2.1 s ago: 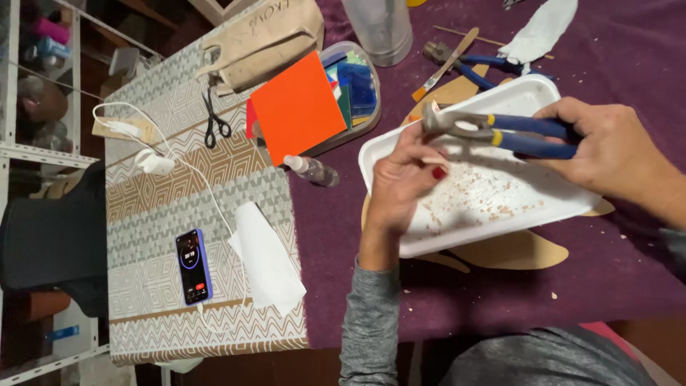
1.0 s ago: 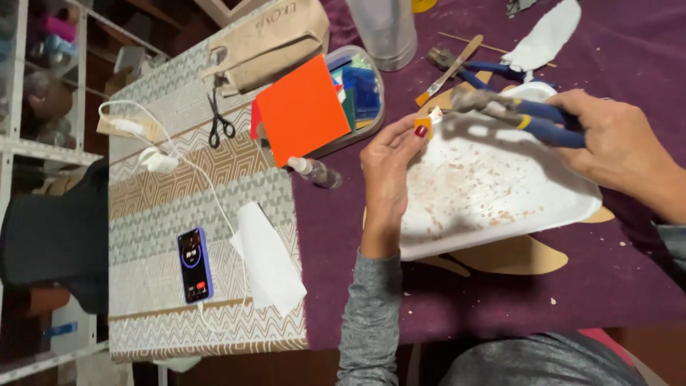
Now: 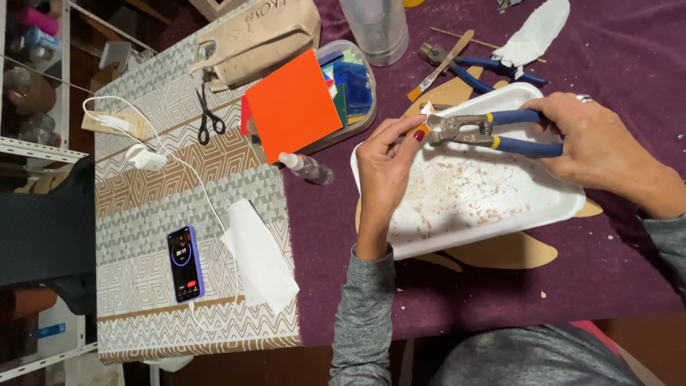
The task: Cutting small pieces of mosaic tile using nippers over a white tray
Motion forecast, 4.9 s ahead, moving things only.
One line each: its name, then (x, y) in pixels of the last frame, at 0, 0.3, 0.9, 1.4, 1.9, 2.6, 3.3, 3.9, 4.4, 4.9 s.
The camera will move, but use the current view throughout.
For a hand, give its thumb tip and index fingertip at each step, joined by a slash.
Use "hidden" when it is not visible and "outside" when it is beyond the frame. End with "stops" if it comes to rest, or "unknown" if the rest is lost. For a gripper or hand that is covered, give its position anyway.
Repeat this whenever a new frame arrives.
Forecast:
left hand: (424, 132)/(426, 117) (422, 134)/(430, 122) (421, 132)/(429, 118) (423, 131)/(428, 118) (419, 131)/(426, 118) (420, 134)/(412, 121) (419, 133)/(408, 122) (423, 130)/(413, 120) (421, 130)/(417, 114) (424, 131)/(419, 118)
right hand: (534, 144)/(523, 116) (538, 147)/(527, 111) (545, 150)/(534, 118) (543, 152)/(536, 118) (546, 147)/(541, 119) (539, 152)/(528, 113) (531, 154)/(525, 116) (537, 155)/(535, 124) (551, 140)/(545, 124) (530, 157)/(531, 119)

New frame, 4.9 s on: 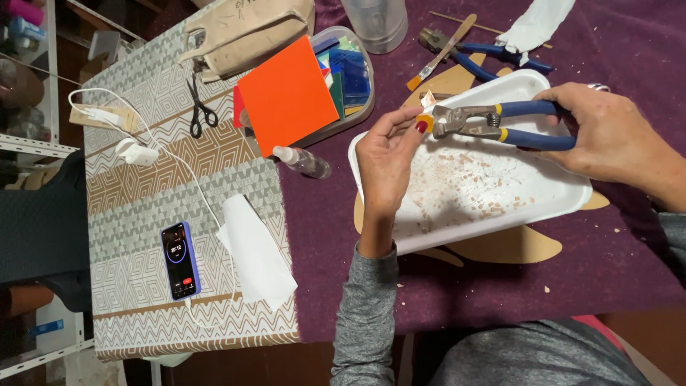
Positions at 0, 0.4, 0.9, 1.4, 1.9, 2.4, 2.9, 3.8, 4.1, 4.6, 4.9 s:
right hand: (535, 149)/(537, 109) (531, 150)/(534, 108) (540, 147)/(540, 121) (552, 146)/(545, 115) (538, 152)/(536, 115) (535, 154)/(533, 121) (538, 149)/(539, 129) (528, 159)/(534, 116) (530, 158)/(537, 125) (534, 159)/(534, 114) (530, 164)/(533, 115)

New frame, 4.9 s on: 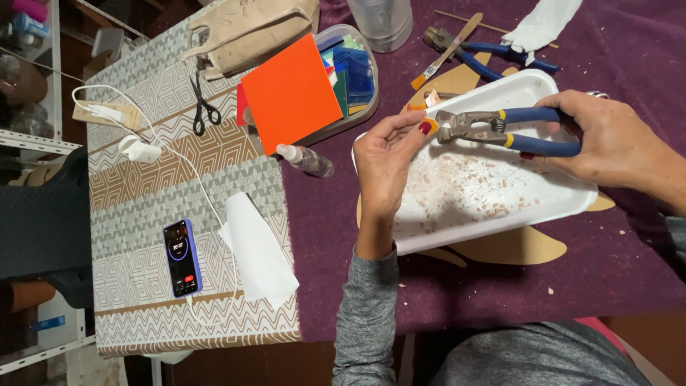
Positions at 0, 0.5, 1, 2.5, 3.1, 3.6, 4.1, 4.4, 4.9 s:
right hand: (533, 164)/(536, 114) (530, 165)/(534, 117) (534, 164)/(546, 140) (534, 165)/(535, 124) (541, 159)/(543, 121) (530, 166)/(535, 118) (532, 167)/(532, 129) (538, 157)/(543, 128) (538, 164)/(534, 123)

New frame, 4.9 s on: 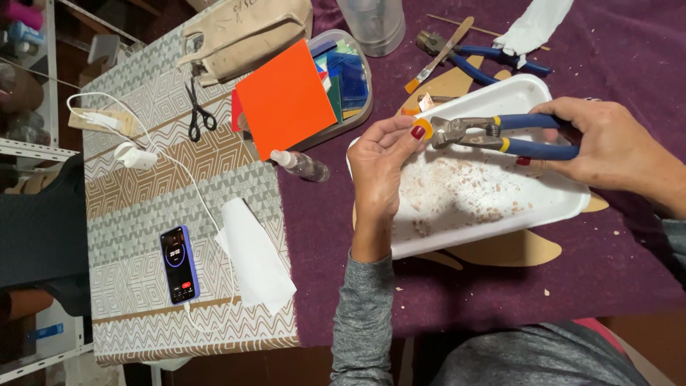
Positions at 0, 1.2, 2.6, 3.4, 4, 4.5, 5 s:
right hand: (532, 165)/(528, 124) (530, 167)/(530, 123) (526, 168)/(533, 145) (529, 172)/(528, 122) (531, 173)/(531, 131) (535, 167)/(534, 131) (531, 172)/(526, 125)

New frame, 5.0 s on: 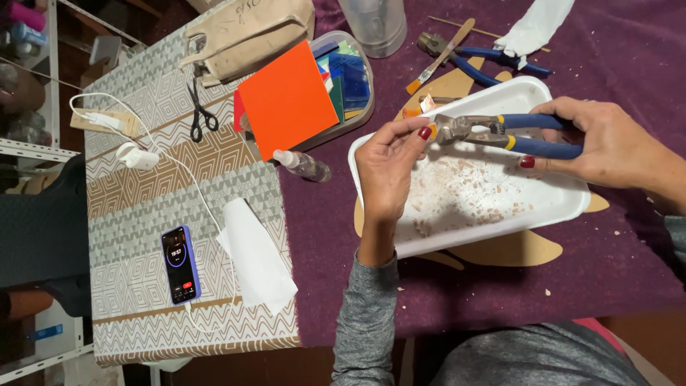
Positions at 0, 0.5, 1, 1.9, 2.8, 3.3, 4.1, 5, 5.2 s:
blue-handled tile nippers with yellow collars: (505, 132) (506, 132) (513, 124) (506, 110) (473, 125) (527, 92) (492, 137) stops
left hand: (427, 129)/(427, 120) (429, 130)/(428, 120) (412, 120)/(420, 111) (440, 144)/(431, 122) (497, 139)/(492, 124) (415, 126)/(413, 118) (421, 128)/(416, 114) (417, 133)/(421, 118) (417, 135)/(420, 121)
right hand: (532, 171)/(528, 124) (533, 169)/(531, 123) (538, 162)/(538, 118) (536, 149)/(544, 114) (495, 204)/(462, 203) (573, 106)/(565, 91) (550, 150)/(531, 129) (555, 150)/(533, 122) (565, 157)/(534, 121)

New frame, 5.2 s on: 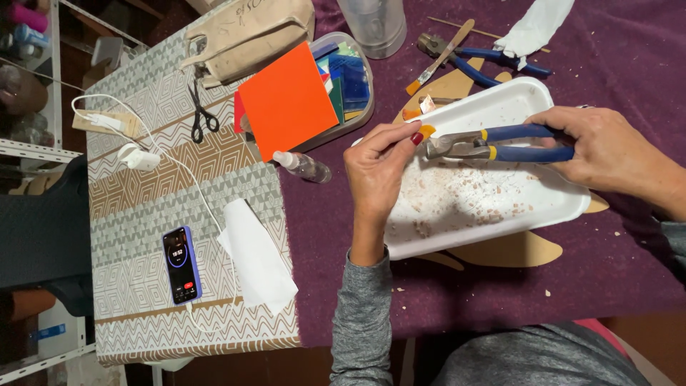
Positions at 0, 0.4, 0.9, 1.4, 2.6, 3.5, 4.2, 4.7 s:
right hand: (564, 159)/(533, 123) (555, 156)/(528, 137) (564, 159)/(537, 125) (550, 151)/(532, 121) (559, 158)/(527, 133) (561, 156)/(532, 124) (545, 159)/(533, 118) (563, 157)/(535, 126)

